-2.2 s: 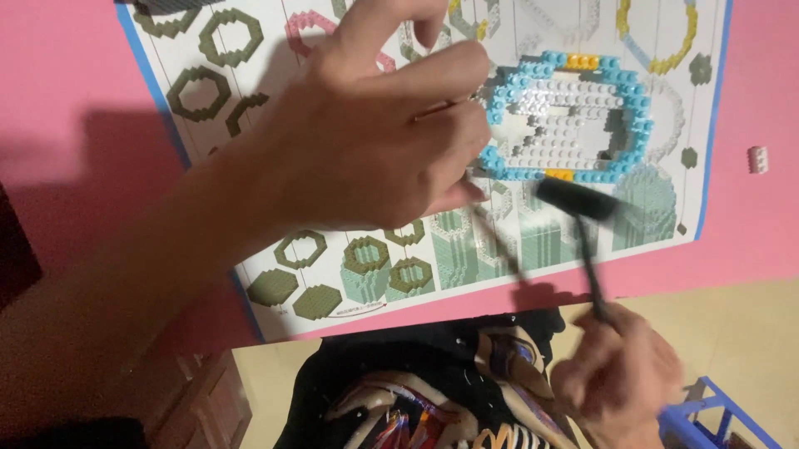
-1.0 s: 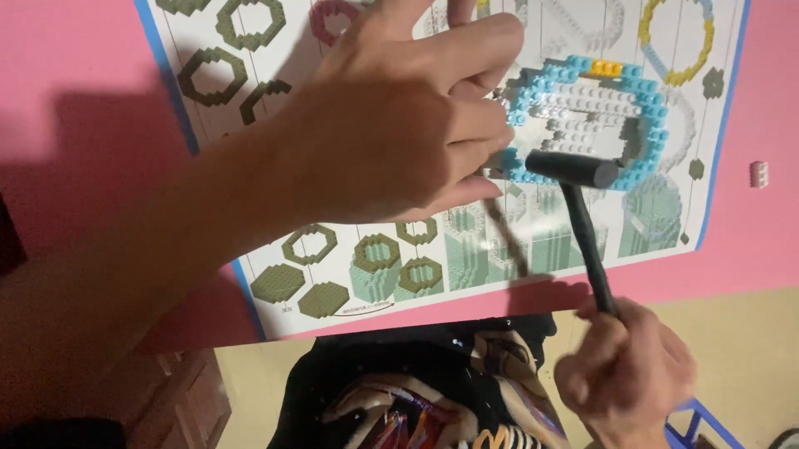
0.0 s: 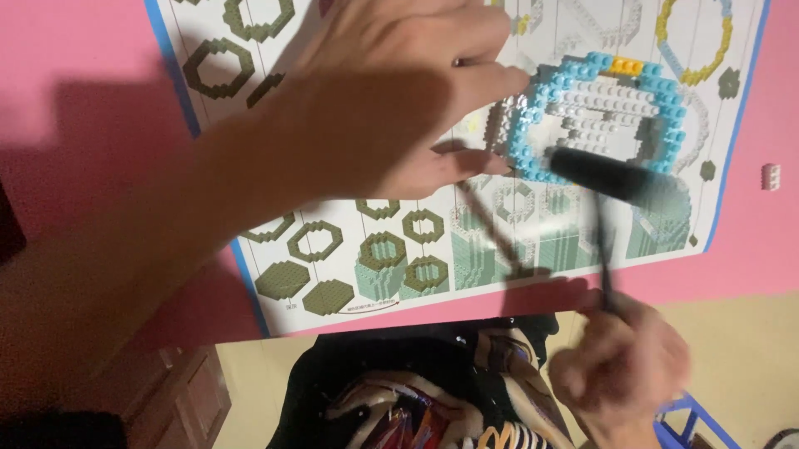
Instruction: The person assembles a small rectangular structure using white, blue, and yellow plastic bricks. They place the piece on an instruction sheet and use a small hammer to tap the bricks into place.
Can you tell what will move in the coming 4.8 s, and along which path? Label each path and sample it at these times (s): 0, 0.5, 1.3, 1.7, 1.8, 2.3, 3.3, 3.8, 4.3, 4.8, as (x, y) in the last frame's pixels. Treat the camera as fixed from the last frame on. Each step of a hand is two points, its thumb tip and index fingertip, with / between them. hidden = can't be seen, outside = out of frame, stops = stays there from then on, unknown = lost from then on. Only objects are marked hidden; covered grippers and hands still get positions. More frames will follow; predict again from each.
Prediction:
small black hammer: (602, 231) (576, 208) (677, 202) (613, 182) (668, 197) (630, 172) (649, 157) (636, 176) (777, 166) (734, 135)
white, blue and yellow oval brick assembly: (597, 120) (593, 122) (588, 116) (589, 124) (595, 115) (596, 121) (592, 124) (589, 122) (610, 119) (632, 125)
left hand: (496, 168)/(505, 90) (498, 158)/(481, 94) (501, 154)/(482, 94) (498, 161)/(489, 90) (497, 158)/(487, 90) (501, 163)/(483, 88) (507, 172)/(483, 94) (500, 167)/(490, 88) (511, 168)/(524, 77) (564, 178)/(571, 64)
right hand: (621, 311)/(589, 321) (622, 307)/(590, 311) (637, 297)/(609, 319) (637, 302)/(608, 311) (640, 298)/(597, 298) (647, 271)/(609, 283) (674, 278)/(628, 289) (632, 311)/(624, 312) (794, 254)/(747, 256) (659, 201)/(750, 149)

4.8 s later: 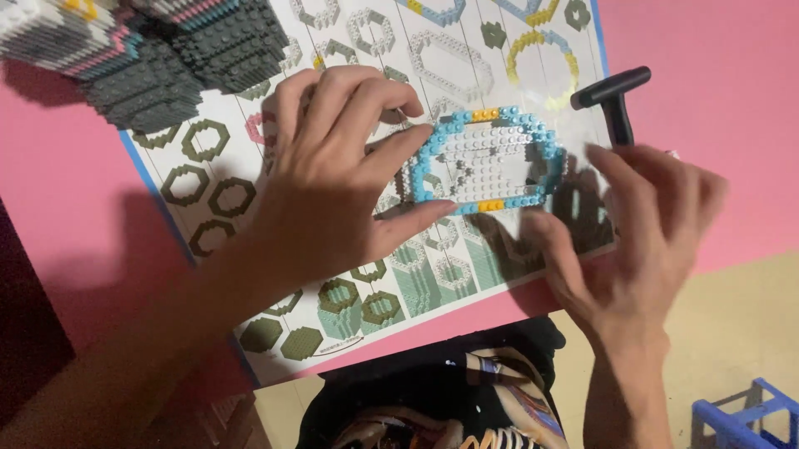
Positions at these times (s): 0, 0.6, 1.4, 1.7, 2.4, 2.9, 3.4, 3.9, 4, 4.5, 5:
white, blue and yellow oval brick assembly: (487, 161) (490, 215) (487, 224) (492, 225) (500, 257) (504, 252) (494, 251) (495, 247) (491, 249) (498, 240) (485, 190)
left hand: (457, 210)/(421, 131) (462, 224)/(455, 196) (456, 234)/(449, 201) (429, 209)/(443, 199) (436, 228)/(454, 225) (434, 272)/(452, 228) (444, 263)/(454, 229) (441, 255)/(453, 223) (440, 246)/(449, 228) (441, 242)/(445, 223) (412, 167)/(425, 203)
right hand: (538, 212)/(600, 155) (527, 223)/(533, 201) (537, 240)/(536, 211) (541, 254)/(533, 218) (564, 297)/(565, 259) (522, 304)/(564, 253) (533, 292)/(524, 265) (497, 286)/(518, 251) (489, 284)/(503, 254) (492, 294)/(534, 206) (506, 268)/(573, 146)

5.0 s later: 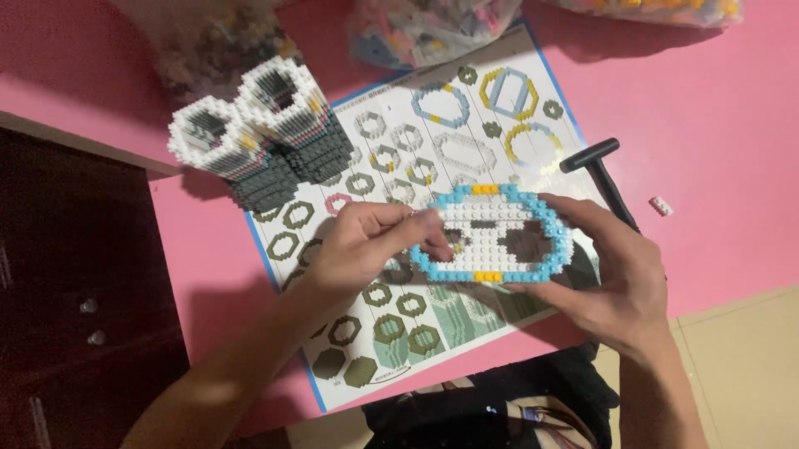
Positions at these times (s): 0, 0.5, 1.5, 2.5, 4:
white, blue and yellow oval brick assembly: (489, 234) (477, 237) (525, 350) (530, 329) (520, 265)
left hand: (435, 220)/(447, 245) (421, 203)/(415, 259) (512, 380)/(508, 328) (508, 341)/(517, 288) (475, 312)/(466, 230)
right hand: (517, 295)/(551, 200) (511, 274)/(518, 228) (533, 370)/(528, 329) (498, 317)/(473, 305) (524, 339)/(508, 282)

